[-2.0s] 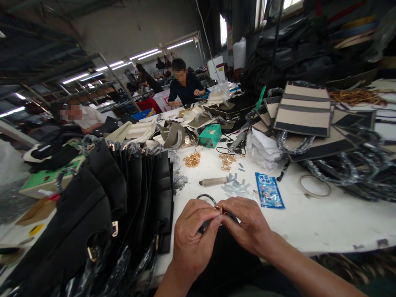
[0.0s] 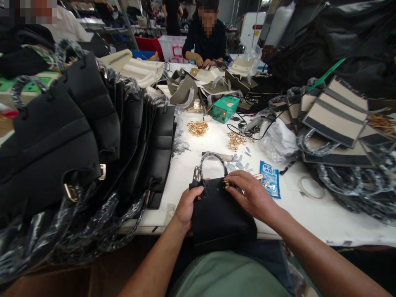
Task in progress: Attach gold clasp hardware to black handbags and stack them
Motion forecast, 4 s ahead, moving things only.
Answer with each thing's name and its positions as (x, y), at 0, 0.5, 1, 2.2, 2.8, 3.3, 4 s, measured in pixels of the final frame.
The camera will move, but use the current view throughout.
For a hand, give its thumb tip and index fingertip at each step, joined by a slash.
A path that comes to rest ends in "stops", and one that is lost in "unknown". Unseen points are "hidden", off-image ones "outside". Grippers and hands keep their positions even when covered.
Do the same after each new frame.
small gold clasp: (227, 184) (222, 188) (220, 188) (221, 192) stops
left hand: (203, 187)/(208, 180) (202, 188)/(208, 180) (204, 188)/(209, 181) (208, 189)/(212, 184) (207, 189)/(211, 184) (208, 189)/(211, 185) (209, 190)/(213, 187)
right hand: (228, 189)/(224, 184) (225, 192)/(223, 191) (223, 191)/(219, 189) (227, 193)/(223, 195) (221, 194)/(222, 195) (221, 195)/(220, 194) (220, 196)/(217, 194)

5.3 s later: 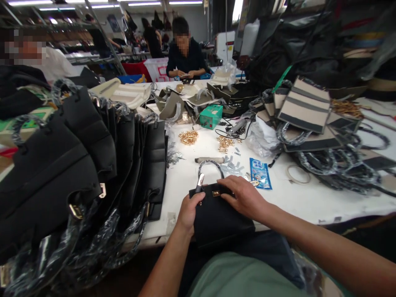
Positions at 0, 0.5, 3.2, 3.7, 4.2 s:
black handbag panel with wrapped handles: (220, 216) (230, 233) hidden hidden hidden
black handbag panel with wrapped handles: (43, 181) (43, 181) (51, 204) outside outside
small gold clasp: (216, 194) (224, 204) hidden hidden hidden
left hand: (204, 193)/(207, 186) (211, 208)/(211, 191) (71, 143)/(50, 147) outside unknown
right hand: (224, 195)/(217, 183) (235, 202)/(236, 172) unknown

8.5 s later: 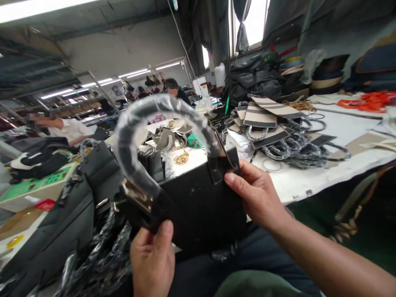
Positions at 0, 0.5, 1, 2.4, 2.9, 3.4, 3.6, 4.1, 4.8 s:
black handbag panel with wrapped handles: (195, 206) (217, 208) (209, 202) hidden (201, 202) (201, 201) (206, 207) (209, 206) (209, 205)
small gold clasp: hidden hidden hidden hidden (197, 196) (195, 193) (190, 188) stops
right hand: (227, 179)/(222, 175) (220, 200)/(217, 201) (219, 177)/(218, 169) unknown

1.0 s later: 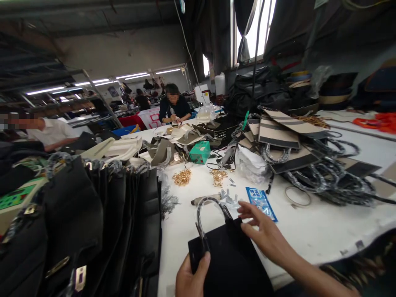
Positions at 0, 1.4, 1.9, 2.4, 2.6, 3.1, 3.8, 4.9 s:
black handbag panel with wrapped handles: (230, 264) hidden (211, 250) (215, 254) (226, 273) (230, 271) (230, 268) (233, 268)
small gold clasp: hidden hidden (206, 240) (205, 238) (198, 232) (201, 232) (198, 230) (214, 211)

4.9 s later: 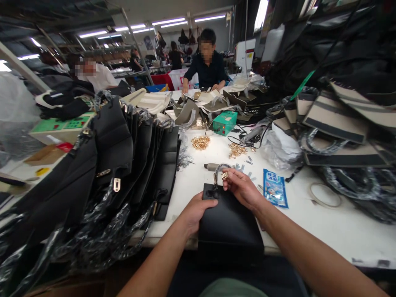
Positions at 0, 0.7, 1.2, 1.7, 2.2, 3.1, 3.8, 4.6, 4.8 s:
small gold clasp: (225, 176) (234, 198) (229, 197) (229, 196) (229, 195) (227, 200) stops
left hand: (219, 203)/(219, 195) (214, 202)/(219, 200) (213, 202)/(218, 200) (214, 201)/(217, 200) (214, 202)/(217, 200) (214, 203)/(218, 201) (214, 203)/(218, 200) (214, 201)/(204, 184) (215, 202)/(210, 192)
right hand: (229, 175)/(224, 173) (235, 202)/(232, 196) (231, 202)/(225, 195) (233, 201)/(224, 196) (232, 200)/(226, 196) (229, 203)/(228, 201) (228, 202)/(225, 200) (229, 206)/(223, 196) (232, 205)/(225, 196)

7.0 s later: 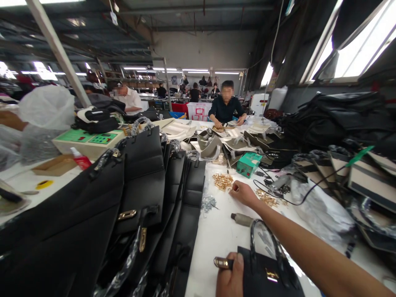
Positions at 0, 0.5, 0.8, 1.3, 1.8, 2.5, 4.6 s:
black handbag panel with wrapped handles: (269, 279) outside outside outside outside outside outside
small gold clasp: (272, 276) (275, 276) (278, 276) hidden hidden hidden (277, 291)
small gold clasp: (231, 191) (267, 262) (271, 295) (261, 281) (257, 278) (255, 272) (248, 280)
left hand: (239, 254)/(244, 262) (243, 257)/(247, 261) (242, 263)/(246, 263) (242, 268)/(247, 274) (242, 268)/(247, 276) (244, 267)/(250, 274) (235, 271)/(238, 269)
right hand: (232, 193)/(235, 192) (268, 262)/(265, 261) outside (264, 292)/outside (258, 288)/outside (257, 281)/(253, 274) outside/(292, 286)

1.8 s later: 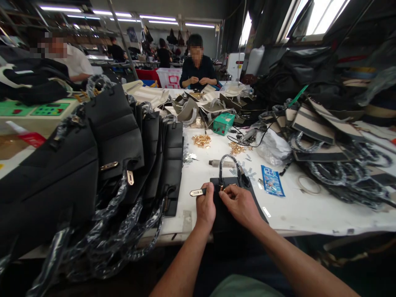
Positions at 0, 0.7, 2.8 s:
right hand: (222, 192)/(224, 199) (221, 188)/(220, 187) (242, 195)/(243, 186)

